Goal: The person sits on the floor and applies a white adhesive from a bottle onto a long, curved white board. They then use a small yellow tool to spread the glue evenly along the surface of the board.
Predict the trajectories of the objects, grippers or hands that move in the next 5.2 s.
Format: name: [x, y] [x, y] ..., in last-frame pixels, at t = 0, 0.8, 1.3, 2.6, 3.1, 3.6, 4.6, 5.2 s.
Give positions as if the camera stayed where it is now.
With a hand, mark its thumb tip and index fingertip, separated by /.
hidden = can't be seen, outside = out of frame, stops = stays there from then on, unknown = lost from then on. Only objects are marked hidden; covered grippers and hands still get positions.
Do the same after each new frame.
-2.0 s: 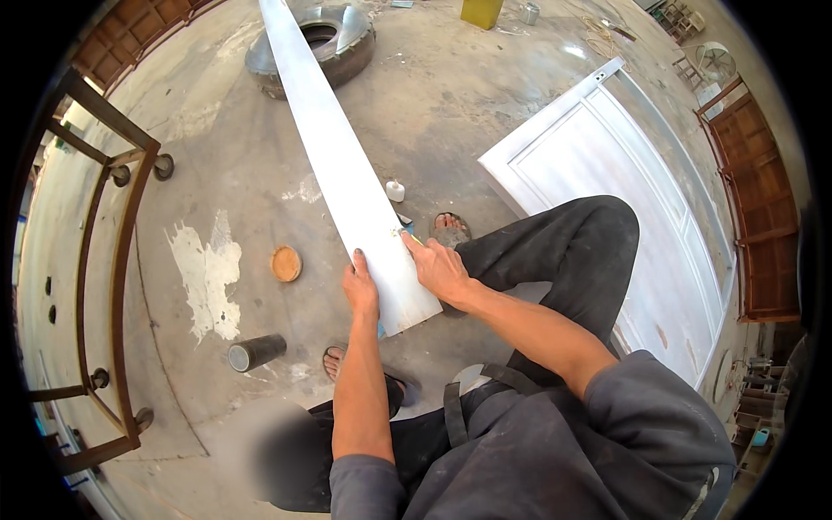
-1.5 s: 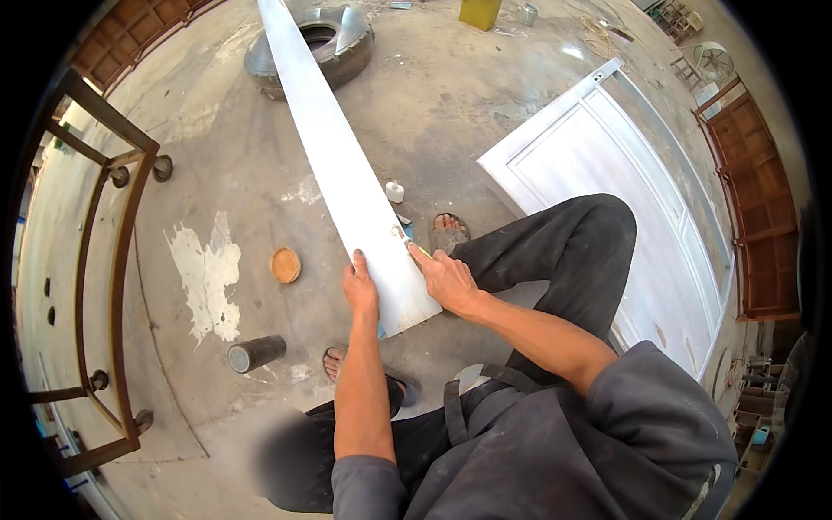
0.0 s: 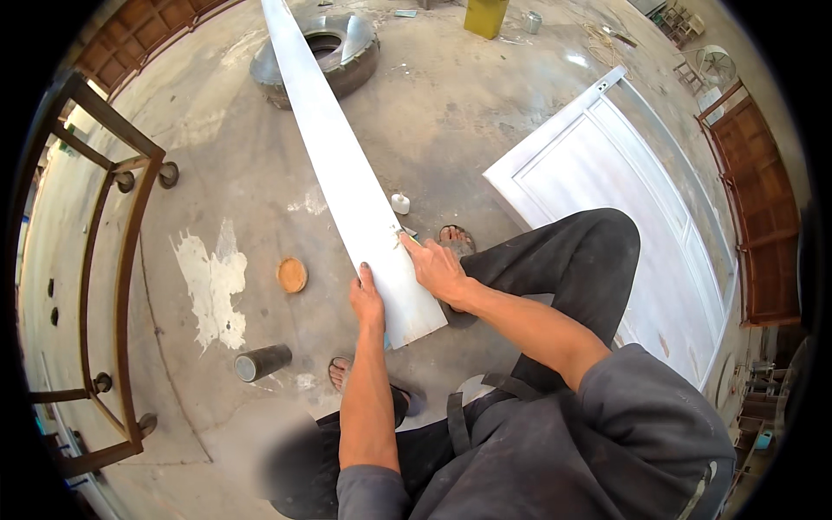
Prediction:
small yellow blade tool: [412, 239] [409, 233] [406, 228] [402, 223] [401, 212] [400, 219] [393, 204] [396, 217]
right hand: [421, 258]/[406, 234] [418, 252]/[402, 228] [415, 243]/[399, 223] [410, 241]/[395, 218] [405, 229]/[390, 207] [406, 231]/[390, 211] [398, 223]/[385, 201] [404, 232]/[389, 212]

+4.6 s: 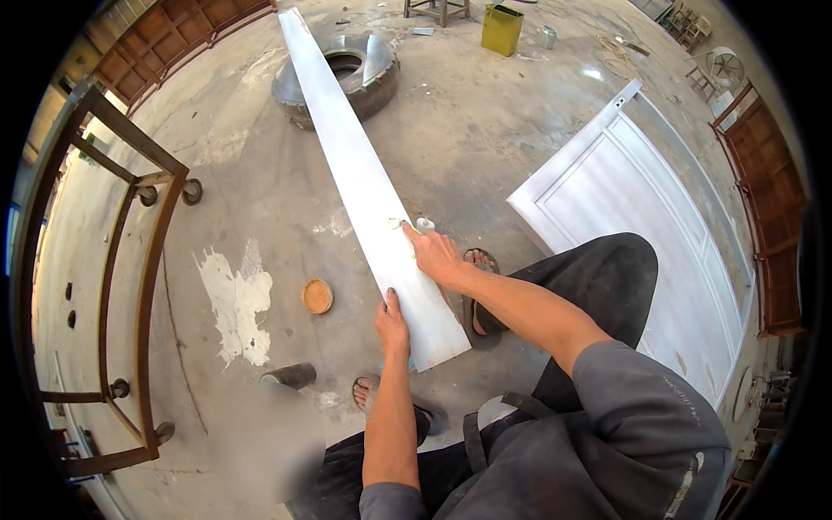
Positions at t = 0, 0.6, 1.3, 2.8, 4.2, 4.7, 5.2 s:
long white wooden board: [365, 192] [360, 195] [381, 227] stops
small yellow blade tool: [416, 230] [419, 242] [485, 346] [477, 351] stops
right hand: [421, 248]/[408, 226] [427, 257]/[412, 237] [496, 369]/[479, 346] [488, 365]/[465, 349] stops

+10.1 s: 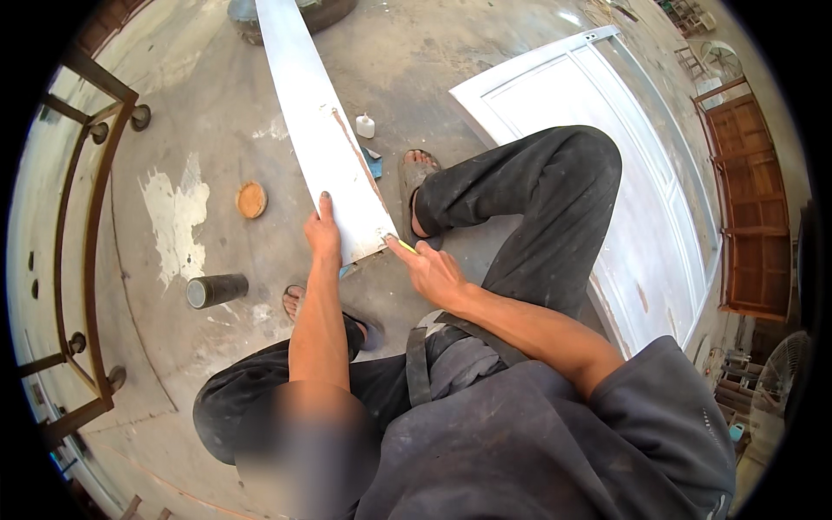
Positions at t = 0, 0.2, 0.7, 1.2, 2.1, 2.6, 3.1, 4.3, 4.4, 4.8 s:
small yellow blade tool: [404, 244] [407, 249] [394, 225] [404, 245] [399, 237] [390, 220] [388, 215] [382, 207] [380, 201] [385, 212]
right hand: [415, 265]/[394, 239] [417, 266]/[395, 240] [405, 244]/[383, 222] [412, 258]/[389, 236] [405, 251]/[383, 228] [400, 241]/[380, 218] [397, 240]/[378, 216] [388, 227]/[374, 206] [386, 219]/[373, 197] [387, 224]/[374, 204]

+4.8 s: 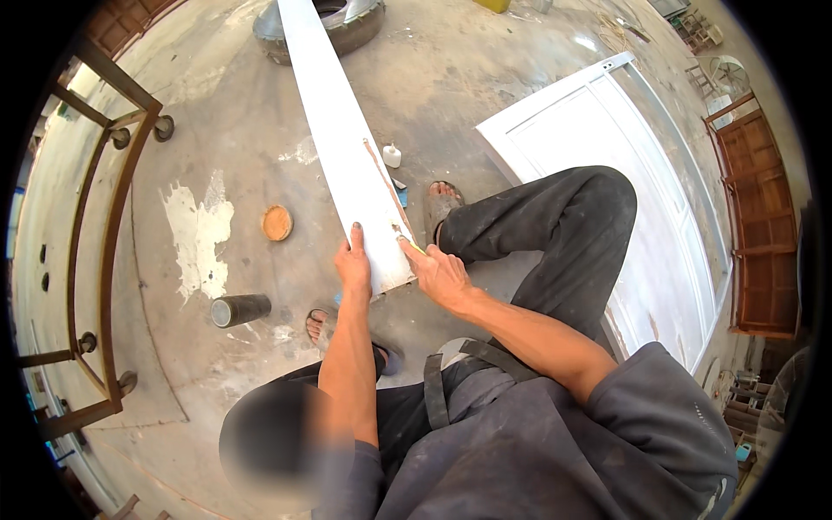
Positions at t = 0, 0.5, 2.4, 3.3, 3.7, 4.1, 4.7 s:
small yellow blade tool: [413, 246] [421, 255] [405, 214] [401, 206] [399, 205] [400, 215] [394, 191]
right hand: [415, 258]/[403, 237] [423, 269]/[410, 247] [409, 235]/[397, 214] [405, 227]/[393, 206] [405, 224]/[390, 202] [405, 230]/[392, 210] [398, 210]/[384, 189]

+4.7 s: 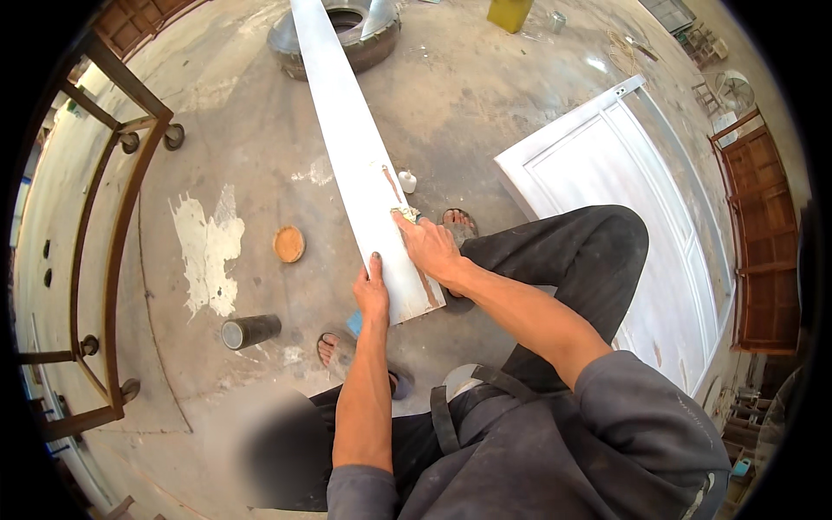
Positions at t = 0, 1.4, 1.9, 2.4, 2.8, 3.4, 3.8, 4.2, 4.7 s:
long white wooden board: [359, 166] [355, 166] [361, 164] [360, 170] [365, 175] [365, 179] stops
small yellow blade tool: [408, 218] [402, 212] [394, 176] [382, 195] [445, 342] [452, 311] [454, 313] [441, 313] [447, 316]
right hand: [412, 238]/[399, 216] [407, 221]/[391, 201] [393, 188]/[382, 172] [397, 207]/[385, 187] [463, 353]/[438, 329] [466, 328]/[440, 311] [462, 327]/[436, 312] [454, 329]/[429, 310] [455, 332]/[433, 310]

